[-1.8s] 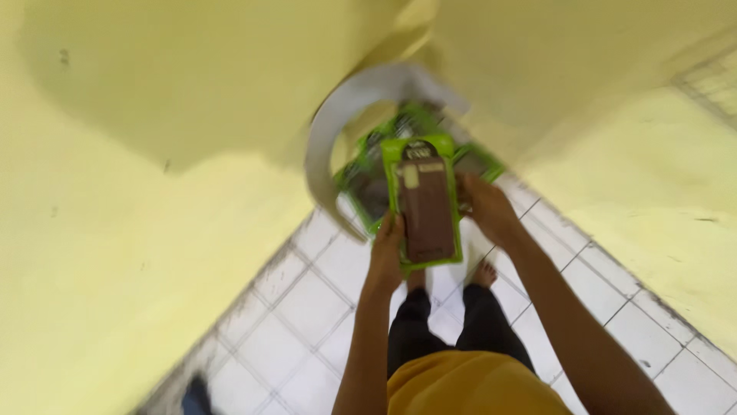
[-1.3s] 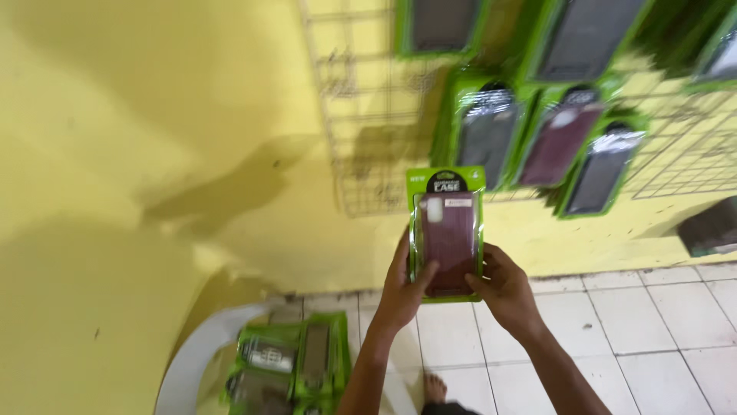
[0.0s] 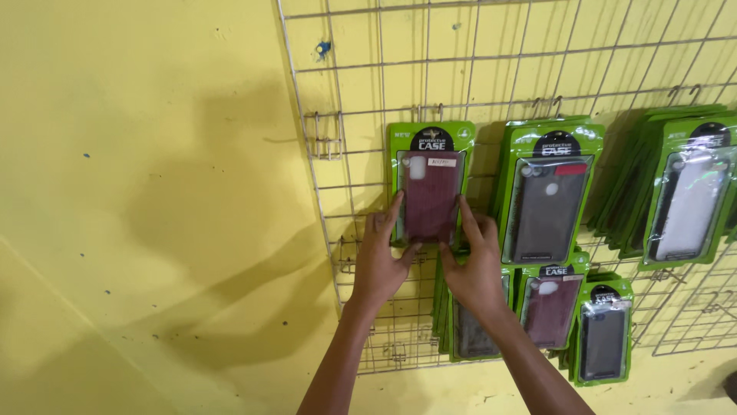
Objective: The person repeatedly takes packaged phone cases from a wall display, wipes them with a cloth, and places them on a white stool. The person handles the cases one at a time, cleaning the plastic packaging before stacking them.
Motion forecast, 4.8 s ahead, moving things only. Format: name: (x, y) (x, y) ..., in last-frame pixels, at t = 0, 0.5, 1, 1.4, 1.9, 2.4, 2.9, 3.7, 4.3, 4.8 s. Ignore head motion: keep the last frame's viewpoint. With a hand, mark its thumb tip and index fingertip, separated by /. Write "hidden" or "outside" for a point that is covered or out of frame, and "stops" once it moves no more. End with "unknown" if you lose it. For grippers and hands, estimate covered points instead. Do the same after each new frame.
maroon phone case in green packaging: (431, 186) (449, 183) stops
left hand: (419, 246)/(399, 191) (328, 374)/(308, 340) outside outside outside outside outside outside outside outside
right hand: (443, 245)/(464, 194) (352, 379)/(348, 338) outside outside outside outside outside outside outside outside

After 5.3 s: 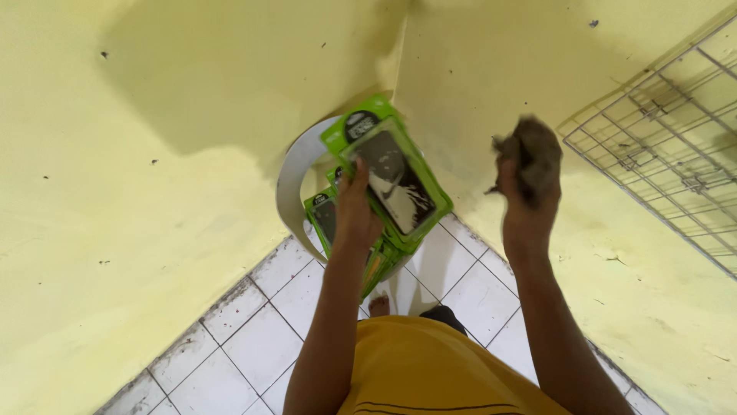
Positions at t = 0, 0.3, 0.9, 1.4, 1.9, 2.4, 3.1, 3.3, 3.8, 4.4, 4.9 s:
black-and-white Nike phone case in green packaging: (388, 173) (382, 185) (296, 236) (337, 247) (576, 262) outside outside outside outside hidden hidden
brown wiping cloth: (530, 158) (375, 157) (362, 265) (376, 222) (368, 239) (368, 239) (368, 239) (368, 239) (368, 239) (368, 239) (348, 222)
left hand: (360, 167)/(368, 159) (345, 176)/(366, 157) (271, 234)/(284, 222) (307, 238)/(323, 232) (563, 226)/(574, 237) outside unknown
right hand: (501, 167)/(521, 132) (357, 195)/(345, 142) (369, 279)/(353, 249) (379, 217)/(383, 209) (616, 260)/(609, 254) outside unknown

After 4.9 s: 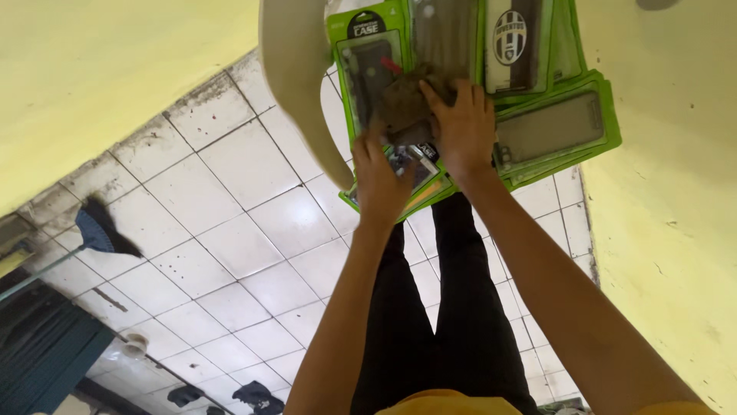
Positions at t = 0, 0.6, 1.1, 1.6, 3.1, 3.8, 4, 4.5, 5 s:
dark marbled phone case in green packaging: (402, 173) (420, 178) (560, 244) hidden (408, 254) (508, 266) outside hidden hidden
brown wiping cloth: (411, 107) (544, 166) outside outside (573, 314) (486, 187) (471, 166) stops
left hand: (414, 168)/(376, 127) (426, 211)/(417, 160) (530, 236)/(569, 210) outside (307, 204)/(367, 124) (479, 230)/(491, 196) outside unknown
right hand: (433, 119)/(421, 82) (573, 155)/(586, 120) (628, 373)/(703, 325) outside (514, 328)/(531, 290) (560, 169)/(535, 152) outside unknown

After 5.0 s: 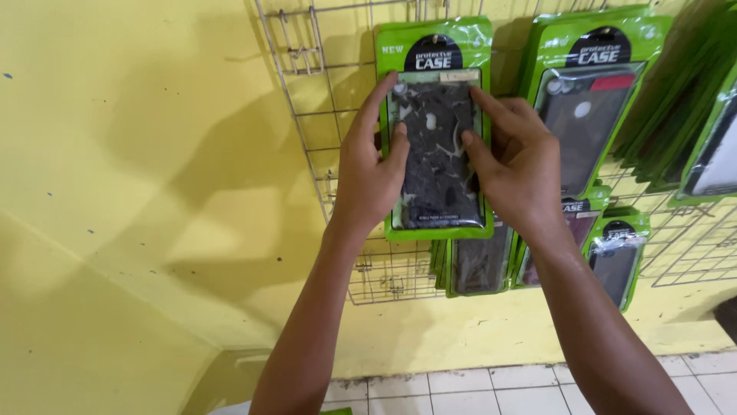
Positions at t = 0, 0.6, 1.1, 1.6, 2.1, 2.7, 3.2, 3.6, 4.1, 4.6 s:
dark marbled phone case in green packaging: (436, 135) (425, 122) (405, 182) hidden hidden hidden hidden hidden hidden hidden
left hand: (403, 125)/(394, 69) (393, 143)/(377, 99) (255, 324)/(250, 305) outside outside outside outside outside outside outside
right hand: (466, 135)/(474, 85) (442, 170)/(460, 116) (311, 316)/(295, 298) outside outside outside outside outside outside (254, 397)/(251, 400)

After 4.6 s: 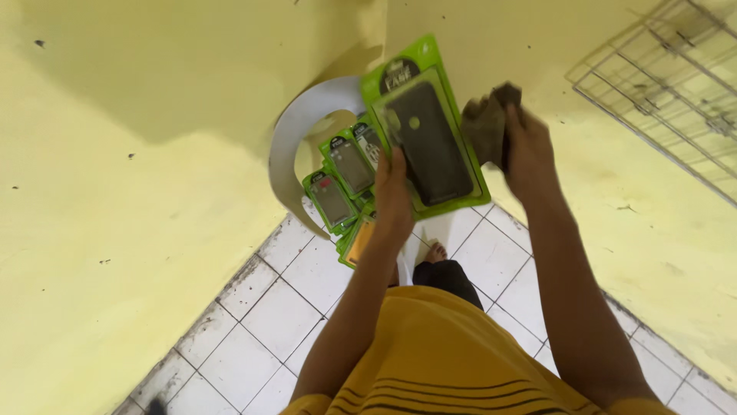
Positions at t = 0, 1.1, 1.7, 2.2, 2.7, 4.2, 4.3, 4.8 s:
plain black phone case in green packaging: (426, 130) (330, 168) (318, 228) (333, 203) (522, 204) outside outside outside
brown wiping cloth: (489, 127) (342, 174) (360, 193) (356, 202) (353, 212) stops
left hand: (396, 145)/(389, 137) (302, 165)/(329, 150) (300, 211)/(301, 203) (324, 203)/(319, 194) (532, 203)/(534, 185) outside outside (550, 140)/(560, 121)
right hand: (500, 105)/(475, 108) (342, 219)/(331, 191) (360, 184)/(366, 184) (376, 190)/(377, 189) (541, 234)/(538, 222) outside outside (614, 209)/(618, 187)

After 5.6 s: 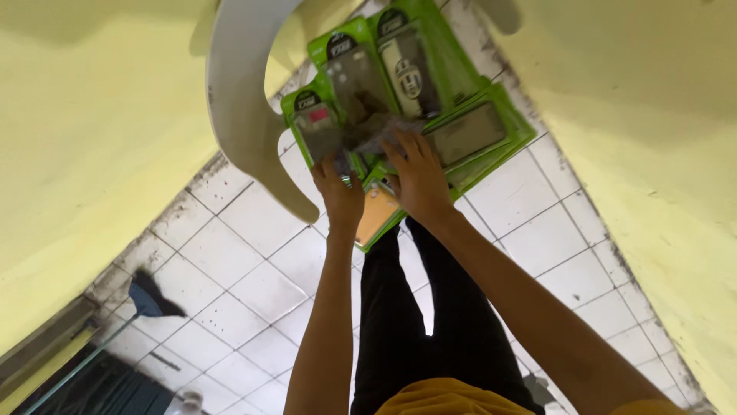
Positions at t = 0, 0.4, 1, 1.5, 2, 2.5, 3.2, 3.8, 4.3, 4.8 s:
translucent gray phone case in green packaging: (354, 78) (354, 78) (369, 94) (429, 201) (501, 264) (661, 407) outside (439, 220) (272, 287) (368, 271)
brown wiping cloth: (378, 129) (366, 137) (457, 166) (513, 226) (503, 397) outside hidden outside (403, 194) hidden
left hand: (352, 174)/(331, 151) (336, 117)/(328, 107) (374, 124)/(340, 102) (415, 222)/(403, 156) (429, 217)/(468, 203) (542, 296)/(574, 245) (621, 321)/(649, 284) (376, 132)/(434, 110) (278, 237)/(282, 209) (387, 231)/(379, 191)
right hand: (388, 180)/(383, 140) (375, 147)/(362, 127) (489, 166)/(490, 149) (544, 200)/(543, 185) (477, 373)/(455, 343) (718, 360)/outside unknown

